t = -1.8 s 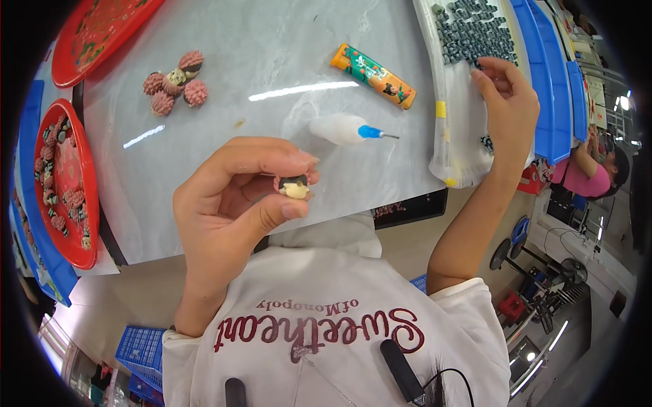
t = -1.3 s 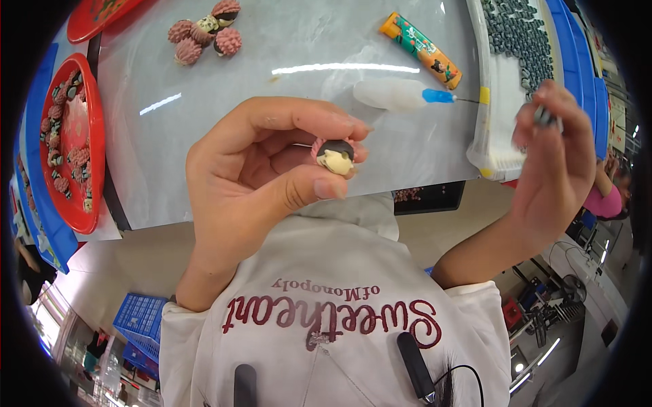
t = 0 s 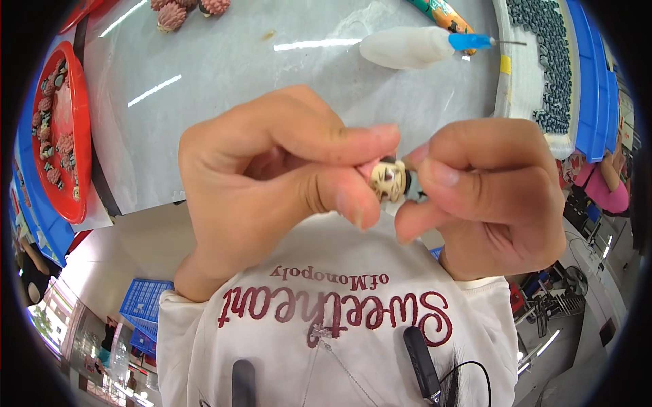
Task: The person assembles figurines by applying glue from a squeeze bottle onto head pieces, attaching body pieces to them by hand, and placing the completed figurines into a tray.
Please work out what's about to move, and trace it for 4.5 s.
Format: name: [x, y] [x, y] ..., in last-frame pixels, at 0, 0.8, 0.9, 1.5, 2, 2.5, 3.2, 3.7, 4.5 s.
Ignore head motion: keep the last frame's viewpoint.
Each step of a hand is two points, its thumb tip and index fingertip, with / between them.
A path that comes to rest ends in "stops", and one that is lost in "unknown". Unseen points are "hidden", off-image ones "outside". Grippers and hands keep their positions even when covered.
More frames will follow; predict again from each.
pink-haired figurine head: [385, 178] [383, 200] [405, 183] [417, 178] [393, 171] [400, 171] [384, 167] [189, 124] hidden
small grey-blue figurine body: [414, 187] [390, 232] [396, 216] [390, 202] [369, 192] [377, 191] [361, 182] hidden hidden
pink-haired figurine head: [171, 16] [171, 16] [171, 16] [171, 16] [171, 16] [171, 16] [171, 16] [171, 16] [225, 89]
left hand: [384, 201]/[364, 138] [382, 206]/[357, 101] [394, 191]/[352, 105] [381, 238]/[369, 180] [376, 217]/[344, 175] [379, 219]/[351, 174] [341, 194]/[334, 168] [184, 114]/[194, 95] [275, 113]/[264, 65]
right hand: [383, 194]/[442, 178] [376, 299]/[372, 154] [373, 279]/[399, 139] [362, 235]/[432, 136] [396, 174]/[417, 151] [400, 182]/[420, 154] [378, 185]/[406, 143] [381, 214]/[407, 168] [417, 80]/[431, 29]

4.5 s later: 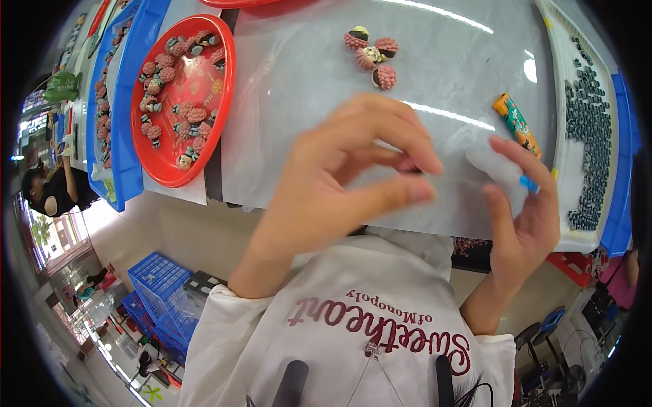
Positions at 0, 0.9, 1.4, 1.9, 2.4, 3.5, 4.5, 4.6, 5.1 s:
white glue squeeze bottle with blue nozzle: [496, 168] [551, 215] [543, 245] [503, 165] [496, 160] stops
pink-haired figurine head: [410, 166] [462, 193] [463, 193] [471, 196] [471, 202] [480, 233] [475, 232] [475, 232] [474, 238]
small grey-blue figurine body: hidden hidden hidden hidden [568, 134] [481, 241] [474, 240] [473, 242] [478, 255]
left hand: [423, 187]/[428, 157] [467, 222]/[457, 164] [460, 224]/[454, 172] [450, 215]/[457, 177] [451, 218]/[458, 182] [462, 266]/[451, 210] [463, 269]/[453, 211] [464, 265]/[455, 211] [481, 262]/[451, 182]
right hand: [493, 181]/[511, 151] [561, 267]/[570, 189] [525, 298]/[575, 223] [492, 177]/[517, 152] [571, 144]/[574, 132] [468, 251]/[509, 233] [450, 251]/[495, 239] [449, 251]/[495, 240] [457, 286]/[495, 230]

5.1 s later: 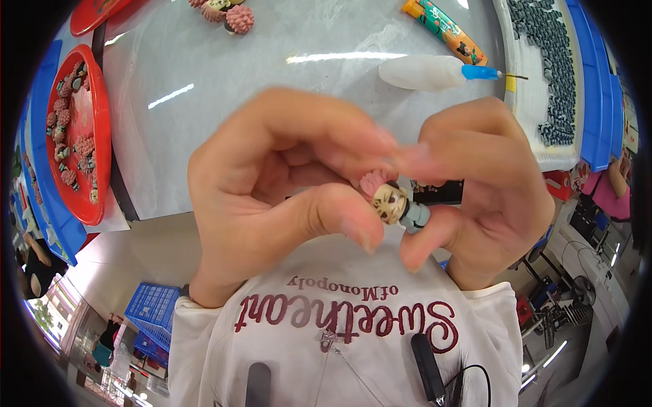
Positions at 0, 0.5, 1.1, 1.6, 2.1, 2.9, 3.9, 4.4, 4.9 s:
white glue squeeze bottle with blue nozzle: [427, 72] [427, 72] [427, 72] [427, 72] [427, 72] [427, 72] [525, 137] [546, 181] [544, 198]
pink-haired figurine head: [385, 197] [427, 172] [409, 178] [379, 180] hidden hidden hidden hidden hidden
small grey-blue figurine body: [415, 216] [411, 201] [389, 196] [353, 187] hidden hidden hidden hidden hidden
pink-haired figurine head: [216, 8] [216, 8] [216, 8] [216, 8] [216, 8] [216, 8] [307, 147] [360, 152] [342, 143]
left hand: [411, 236]/[351, 115] [400, 227]/[383, 173] [393, 211]/[367, 175] [388, 217]/[376, 171] [58, 188]/[36, 172] [166, 55]/[170, 16] [360, 209]/[363, 138] [381, 195]/[349, 109] [362, 197]/[334, 111]
right hand: [395, 265]/[436, 169] [388, 271]/[453, 136] [403, 218]/[431, 156] [369, 227]/[411, 155] [454, 183]/[502, 115] [485, 141]/[500, 120] [550, 185]/[507, 89] [546, 262]/[560, 135] [476, 278]/[539, 152]

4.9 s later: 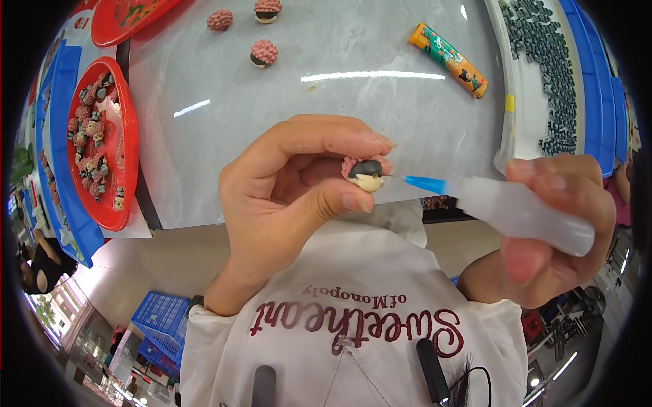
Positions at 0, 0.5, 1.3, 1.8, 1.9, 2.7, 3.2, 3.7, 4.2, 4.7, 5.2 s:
white glue squeeze bottle with blue nozzle: [520, 212] [422, 115] [429, 118] stops
pink-haired figurine head: [365, 172] [386, 173] [415, 199] [440, 217] [433, 220] [436, 218] [426, 218] [418, 220] [426, 234] [434, 206] [428, 208]
small grey-blue figurine body: hidden hidden [545, 148] [448, 212] [443, 220] [453, 215] [435, 225] [433, 226] [442, 248] [417, 226] [412, 226]
left hand: [377, 213]/[355, 140] [370, 208]/[348, 148] [384, 231]/[367, 162] [436, 273]/[405, 181] [425, 272]/[400, 189] [430, 239]/[410, 193] [424, 228]/[407, 194] [417, 237]/[394, 194] [432, 290]/[394, 141] [418, 238]/[397, 199] [395, 219]/[398, 215]
right hand: [473, 283]/[528, 173] [427, 133]/[437, 99] [555, 156]/[560, 133] [439, 230]/[477, 206] [432, 230]/[477, 221] [432, 244]/[479, 197] [413, 235]/[462, 225] [409, 263]/[449, 218] [420, 308]/[417, 205] [403, 237]/[446, 170] [398, 234]/[436, 181]

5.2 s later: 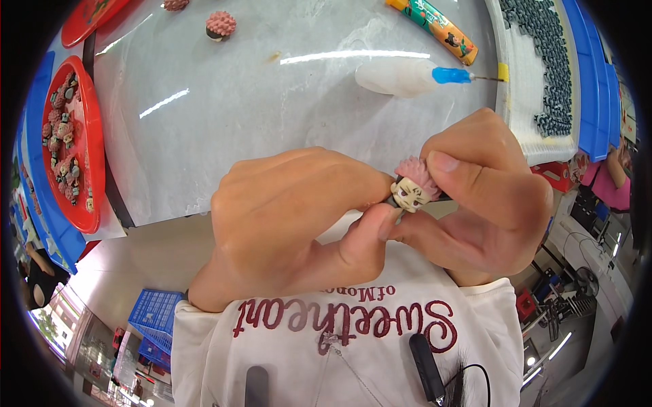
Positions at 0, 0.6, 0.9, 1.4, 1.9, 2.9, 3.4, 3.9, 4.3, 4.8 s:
white glue squeeze bottle with blue nozzle: [401, 76] [401, 76] [401, 76] [401, 76] [485, 120] [531, 161] [522, 220] [457, 68] [423, 71] [423, 71]
pink-haired figurine head: [414, 186] [414, 184] [383, 195] hidden hidden hidden hidden hidden hidden hidden
small grey-blue figurine body: [395, 209] [396, 208] [362, 215] hidden hidden hidden hidden hidden hidden hidden
pink-haired figurine head: [220, 25] [220, 25] [220, 25] [220, 25] [281, 123] [351, 148] [357, 160] [367, 154] [364, 157] [383, 175]
left hand: [375, 201]/[378, 196] [372, 201]/[378, 193] [404, 229]/[368, 186] [182, 52]/outside [320, 158]/[297, 79] [373, 184]/[341, 106] [371, 207]/[348, 124] [362, 187]/[345, 122] [346, 185]/[333, 128] [369, 209]/[362, 140]
right hand: [380, 218]/[422, 152] [377, 214]/[426, 144] [364, 222]/[398, 156] [441, 145]/[512, 74] [529, 143]/[470, 76] [546, 285]/[564, 135] [507, 338]/[560, 182] [445, 101]/[484, 53] [547, 54]/[547, 41] [536, 43]/[536, 29]

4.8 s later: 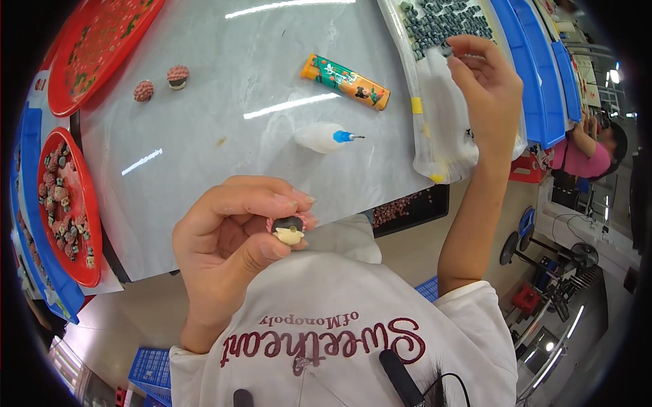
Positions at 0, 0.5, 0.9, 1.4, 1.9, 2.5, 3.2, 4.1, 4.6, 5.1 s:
white glue squeeze bottle with blue nozzle: [323, 137] [323, 137] [323, 137] [323, 137] [323, 137] [323, 137] [323, 137] [323, 137] [323, 137] [383, 167]
pink-haired figurine head: [287, 229] [307, 236] [316, 236] [313, 245] [309, 241] [305, 241] [341, 224] [69, 213] hidden hidden
small grey-blue figurine body: [447, 51] [433, 174] [387, 219] [340, 244] [329, 238] [324, 242] [325, 246] hidden hidden hidden
pink-haired figurine head: [144, 92] [144, 92] [144, 92] [144, 92] [144, 92] [144, 92] [144, 92] [144, 92] [121, 144] [257, 204]
left hand: [287, 252]/[280, 204] [304, 259]/[296, 199] [318, 261]/[301, 196] [313, 286]/[295, 224] [315, 279]/[299, 218] [307, 272]/[295, 214] [307, 253]/[298, 221] [79, 211]/[67, 180] [162, 134]/[149, 122] [263, 228]/[256, 179]
right hand: [454, 61]/[453, 47] [450, 187]/[438, 141] [409, 228]/[392, 192] [340, 251]/[357, 240] [327, 236]/[338, 225] [316, 260]/[331, 227] [320, 287]/[317, 204] [356, 305]/[386, 202] [347, 173]/[381, 105] [402, 201]/[395, 117]

